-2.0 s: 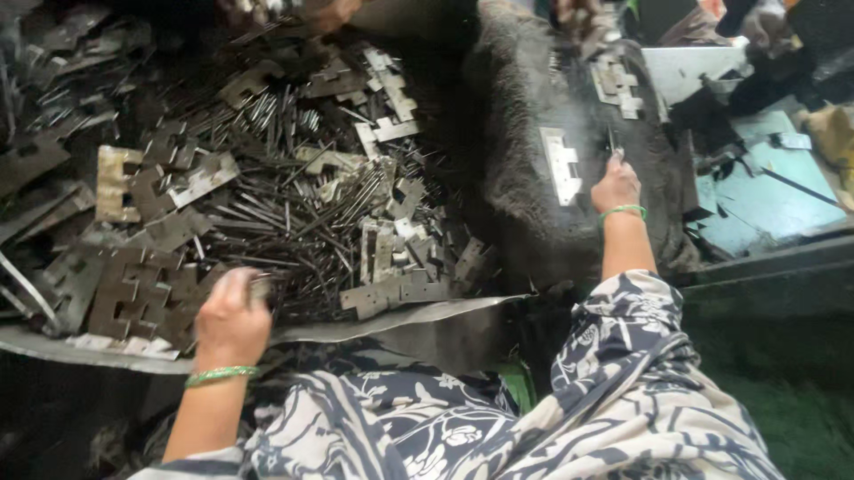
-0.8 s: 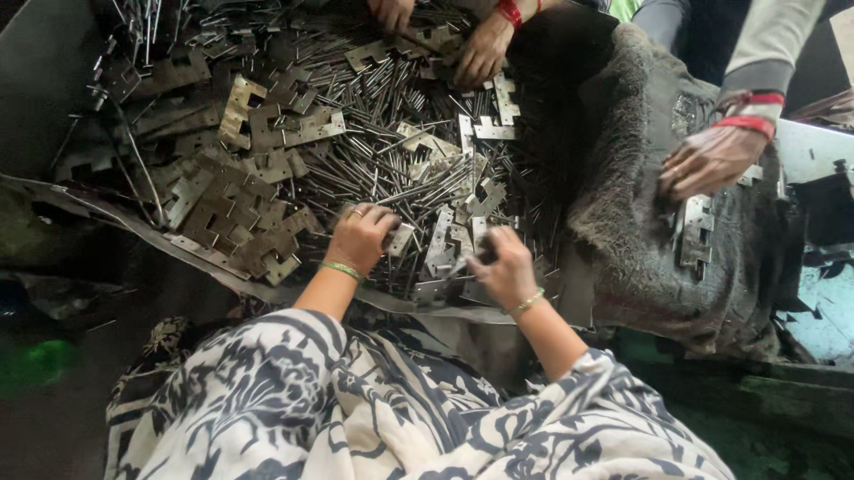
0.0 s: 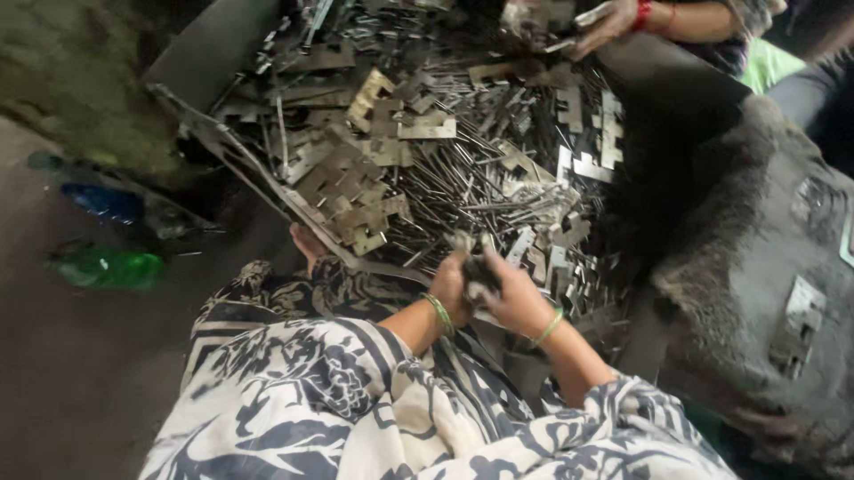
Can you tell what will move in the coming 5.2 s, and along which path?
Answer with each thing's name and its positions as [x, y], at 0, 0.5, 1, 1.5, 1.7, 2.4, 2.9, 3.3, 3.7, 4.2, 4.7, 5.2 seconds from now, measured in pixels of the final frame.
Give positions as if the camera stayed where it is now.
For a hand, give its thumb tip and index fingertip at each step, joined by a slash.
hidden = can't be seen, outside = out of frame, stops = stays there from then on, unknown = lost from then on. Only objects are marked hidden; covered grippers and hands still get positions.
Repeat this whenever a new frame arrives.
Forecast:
notched steel hinge leaf: [471, 267] [644, 244] [769, 267] [770, 300] stops
notched steel hinge leaf: [483, 273] [677, 238] [788, 269] [794, 305] stops
notched steel hinge leaf: hidden hidden [423, 206] [453, 239] [453, 235] [455, 233] [460, 247] [483, 248] [780, 255] [759, 268] [770, 304] [770, 304]
notched steel hinge leaf: hidden hidden hidden [493, 287] [500, 285] [545, 269] [515, 256] [495, 251] [789, 257] [768, 271] [774, 311] [774, 311]
notched steel hinge leaf: hidden hidden hidden hidden hidden hidden hidden hidden hidden [386, 216] [403, 180] [455, 243]
left hand: [471, 247]/[491, 257] [381, 230]/[380, 204] [396, 204]/[394, 185] [429, 248]/[433, 227] [421, 241]/[432, 226] [432, 243]/[441, 218] [449, 248]/[468, 240] [491, 262]/[501, 253] [377, 257]/[368, 222] [370, 225]/[376, 207] [398, 210]/[399, 179] [444, 242]/[451, 235]
right hand: [486, 288]/[492, 239] [636, 275]/[635, 245] [723, 290]/[744, 266] [493, 310]/[487, 277] [501, 306]/[490, 281] [539, 265]/[541, 262] [514, 285]/[498, 270] [511, 282]/[512, 241] [743, 280]/[784, 257] [715, 285]/[729, 264] [533, 267]/[556, 248] [549, 263]/[557, 242]

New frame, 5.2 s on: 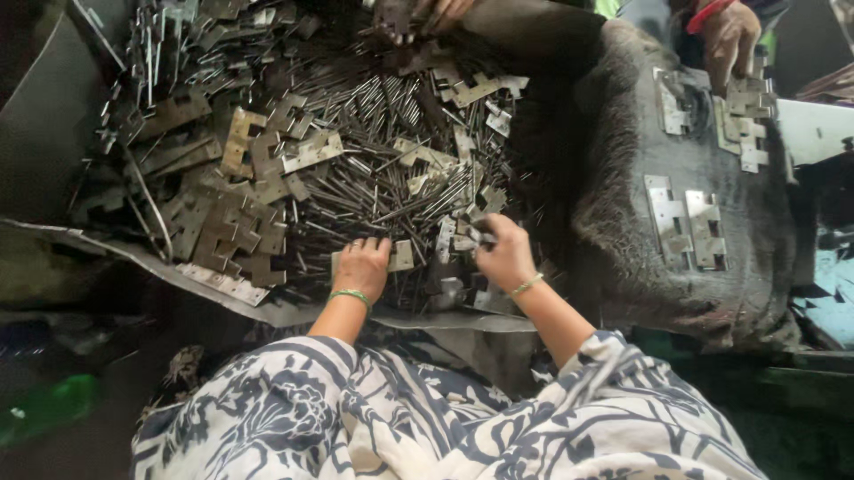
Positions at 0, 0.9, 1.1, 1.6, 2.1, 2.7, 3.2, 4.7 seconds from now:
notched steel hinge leaf: [384, 256] [388, 284] [392, 252] [743, 172] [647, 193] [652, 227] [652, 227] hidden
notched steel hinge leaf: [478, 235] [399, 280] [404, 251] [757, 178] [654, 194] [665, 227] [665, 227] hidden
notched steel hinge leaf: hidden hidden hidden hidden [331, 259] [289, 239] [392, 258] [592, 177]
notched steel hinge leaf: hidden hidden hidden hidden hidden hidden [444, 291] [603, 177]
left hand: [378, 255]/[382, 246] [392, 257]/[411, 256] [404, 275]/[395, 250] [272, 286]/[277, 269] [296, 267]/[280, 248] [317, 248]/[316, 212] [388, 270]/[384, 240] [267, 294]/[255, 284]
right hand: [481, 242]/[482, 220] [421, 293]/[409, 238] [432, 287]/[410, 247] [712, 202]/[737, 182] [642, 206]/[645, 185] [458, 292]/[436, 274] [472, 295]/[451, 279] [586, 210]/[599, 180]

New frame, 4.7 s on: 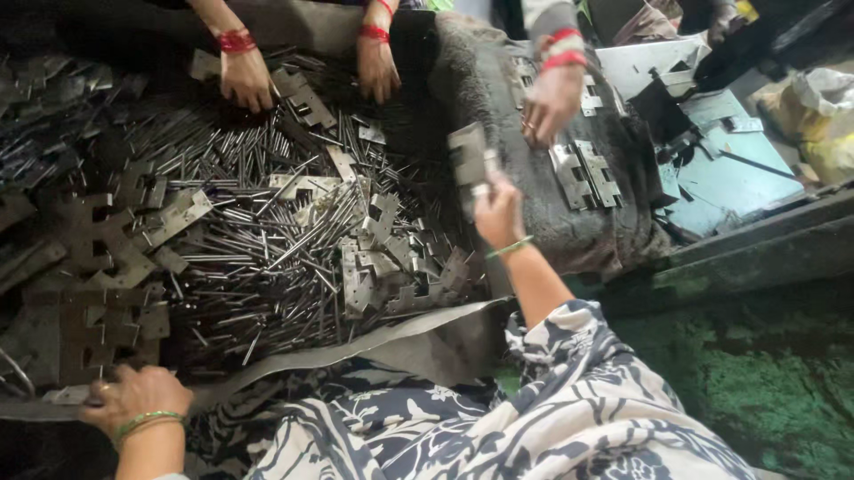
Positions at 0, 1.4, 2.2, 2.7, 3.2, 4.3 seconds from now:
notched steel hinge leaf: [470, 163] [566, 197] stops
notched steel hinge leaf: [478, 160] [565, 205] stops
notched steel hinge leaf: hidden [199, 349] [251, 371] [345, 274] [527, 176] [534, 214]
notched steel hinge leaf: hidden [373, 269] [304, 344] [370, 252] [538, 173] hidden
notched steel hinge leaf: hidden hidden hidden hidden [147, 339] [247, 329]
left hand: [176, 387]/[157, 380] [213, 335]/[214, 333] [271, 325]/[294, 304] [210, 351]/[184, 346] [189, 366]/[136, 352] [258, 321]/[263, 301]
right hand: [478, 193]/[481, 161] [395, 256]/[385, 247] [352, 359]/[321, 365] [391, 273]/[375, 241] [522, 202]/[527, 169] [396, 260]/[383, 240]

